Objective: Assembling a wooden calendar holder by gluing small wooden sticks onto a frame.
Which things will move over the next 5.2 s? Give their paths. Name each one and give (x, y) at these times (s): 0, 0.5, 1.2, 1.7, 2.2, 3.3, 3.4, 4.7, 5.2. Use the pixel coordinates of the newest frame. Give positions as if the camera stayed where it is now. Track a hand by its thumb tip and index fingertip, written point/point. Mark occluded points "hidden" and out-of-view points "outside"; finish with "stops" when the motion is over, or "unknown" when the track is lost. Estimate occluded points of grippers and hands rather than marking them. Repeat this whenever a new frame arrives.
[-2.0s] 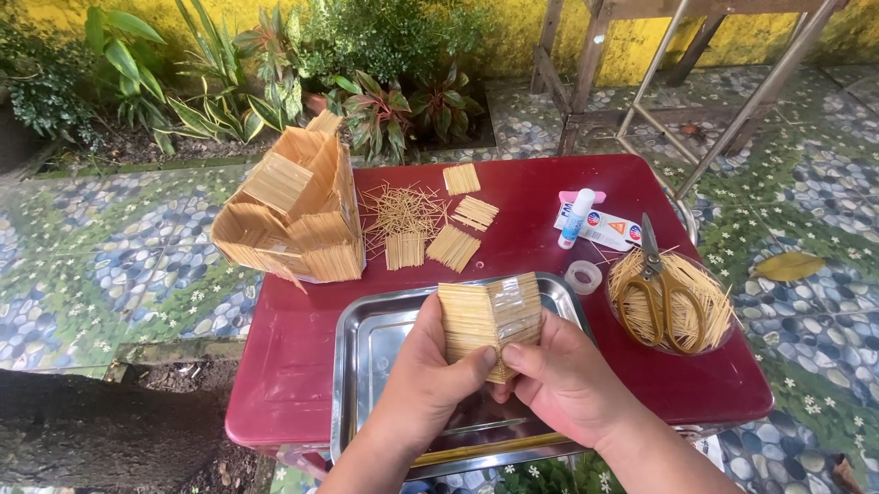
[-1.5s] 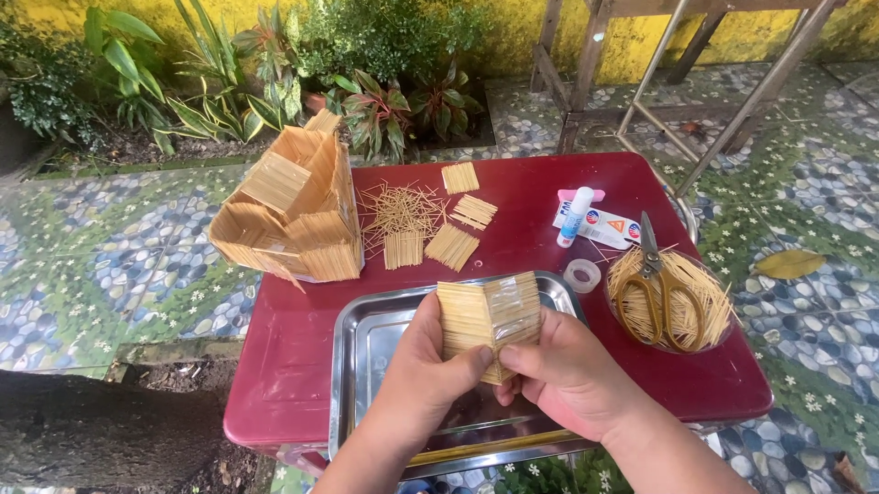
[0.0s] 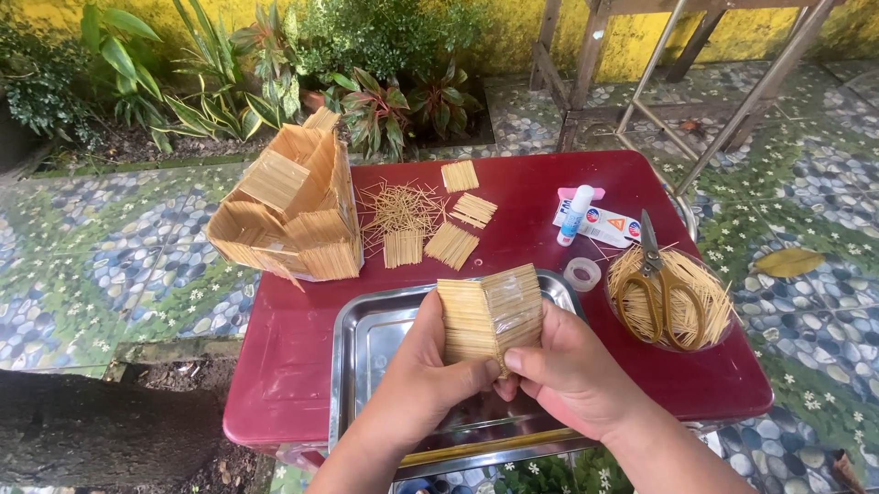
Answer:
folded two-leaf wooden stick panel: (490, 318) (491, 323) (494, 324) (495, 320) (494, 326) (495, 326) (492, 327) (489, 337) (489, 338)
left hand: (501, 367)/(490, 310) (494, 370)/(488, 315) (500, 357)/(489, 314) (503, 348)/(491, 312) (497, 350)/(492, 310) (498, 348)/(494, 311) (497, 343)/(490, 312) (490, 354)/(487, 312) (493, 347)/(487, 310)

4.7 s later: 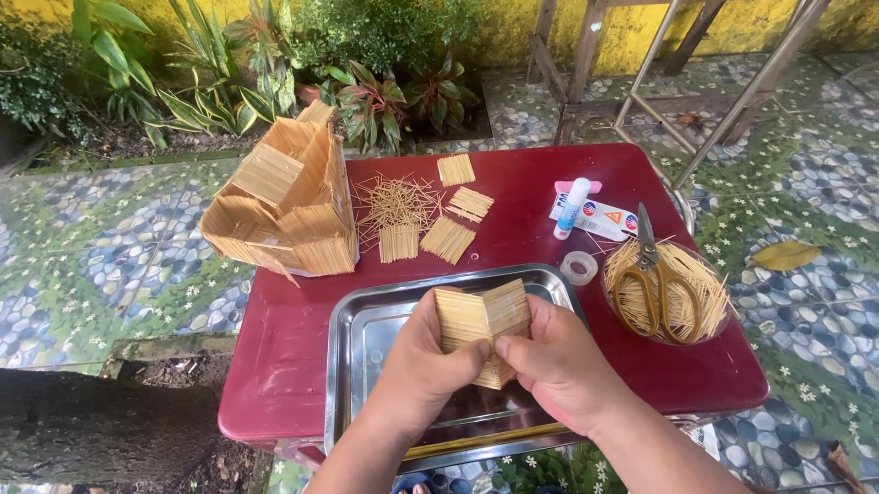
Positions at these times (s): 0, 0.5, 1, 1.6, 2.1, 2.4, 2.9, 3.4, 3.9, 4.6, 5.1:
left hand: (486, 347)/(483, 305) (489, 341)/(483, 303) (487, 346)/(476, 315) (489, 336)/(483, 310) (487, 336)/(483, 308) (493, 347)/(485, 304) (493, 347)/(482, 298) (475, 333)/(470, 308) (472, 325)/(458, 265) (483, 338)/(478, 307) (484, 340)/(481, 308)
right hand: (492, 344)/(476, 310) (499, 334)/(477, 303) (495, 343)/(480, 309) (495, 332)/(479, 307) (495, 333)/(478, 309) (494, 335)/(474, 311) (501, 331)/(477, 304) (494, 335)/(488, 299) (499, 325)/(489, 292) (495, 329)/(494, 301) (496, 332)/(498, 307)

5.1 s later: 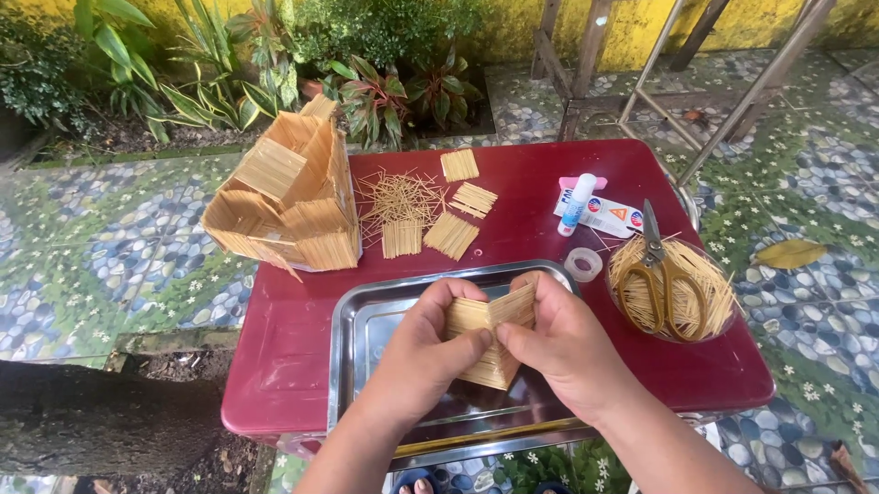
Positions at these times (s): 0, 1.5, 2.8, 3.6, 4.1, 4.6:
left hand: (487, 337)/(484, 305) (486, 320)/(484, 307) (484, 319)/(485, 312) (486, 320)/(485, 318) (485, 320)/(473, 278) (483, 324)/(481, 288)
right hand: (499, 329)/(501, 303) (502, 319)/(509, 315) (502, 315)/(504, 317) (504, 314)/(507, 320) (503, 315)/(503, 315) (500, 319)/(498, 318)

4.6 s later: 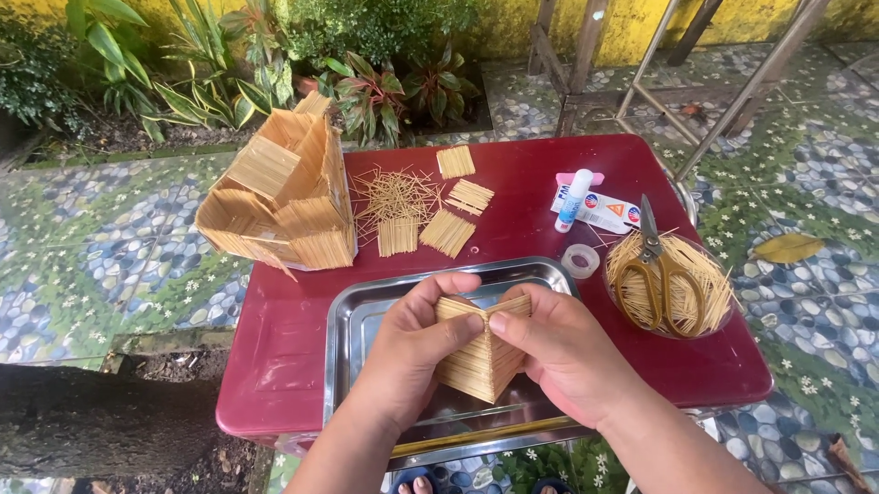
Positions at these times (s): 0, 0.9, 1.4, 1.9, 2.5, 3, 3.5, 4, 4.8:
folded two-leaf wooden stick panel: (485, 347) (485, 346) (485, 337) (487, 304) (483, 306) (494, 298) (506, 307) (467, 298) (470, 311)
left hand: (479, 322)/(476, 285) (481, 323)/(481, 279) (478, 312)/(461, 266) (464, 305)/(458, 307) (455, 304)/(453, 309) (457, 302)/(455, 289) (508, 355)/(455, 251) (459, 301)/(475, 281) (456, 295)/(462, 283)
right hand: (495, 316)/(494, 316) (496, 316)/(496, 316) (504, 307)/(502, 311) (497, 310)/(492, 296) (492, 319)/(487, 303) (513, 292)/(503, 275) (523, 283)/(520, 262) (545, 272)/(504, 265) (513, 295)/(491, 280)

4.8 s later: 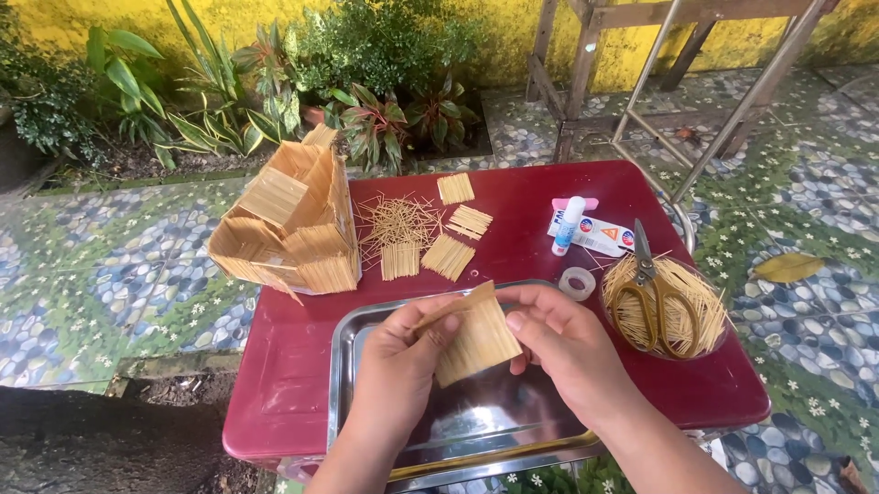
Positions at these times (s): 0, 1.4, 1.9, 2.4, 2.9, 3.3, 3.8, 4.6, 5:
folded two-leaf wooden stick panel: (470, 333) (478, 330) (481, 330) (486, 325) (446, 329) (426, 324) (418, 317) (454, 335) (483, 347)
left hand: (456, 318)/(462, 306) (438, 309)/(452, 287) (452, 322)/(450, 289) (481, 347)/(449, 282) (419, 309)/(445, 279) (382, 304)/(442, 288) (372, 296)/(433, 279) (408, 300)/(451, 296) (464, 349)/(487, 289)
right hand: (511, 318)/(490, 303) (515, 313)/(510, 309) (508, 322)/(506, 319) (515, 338)/(510, 287) (533, 320)/(519, 282) (527, 319)/(514, 287) (522, 314)/(509, 292) (505, 326)/(489, 320) (498, 328)/(493, 324)

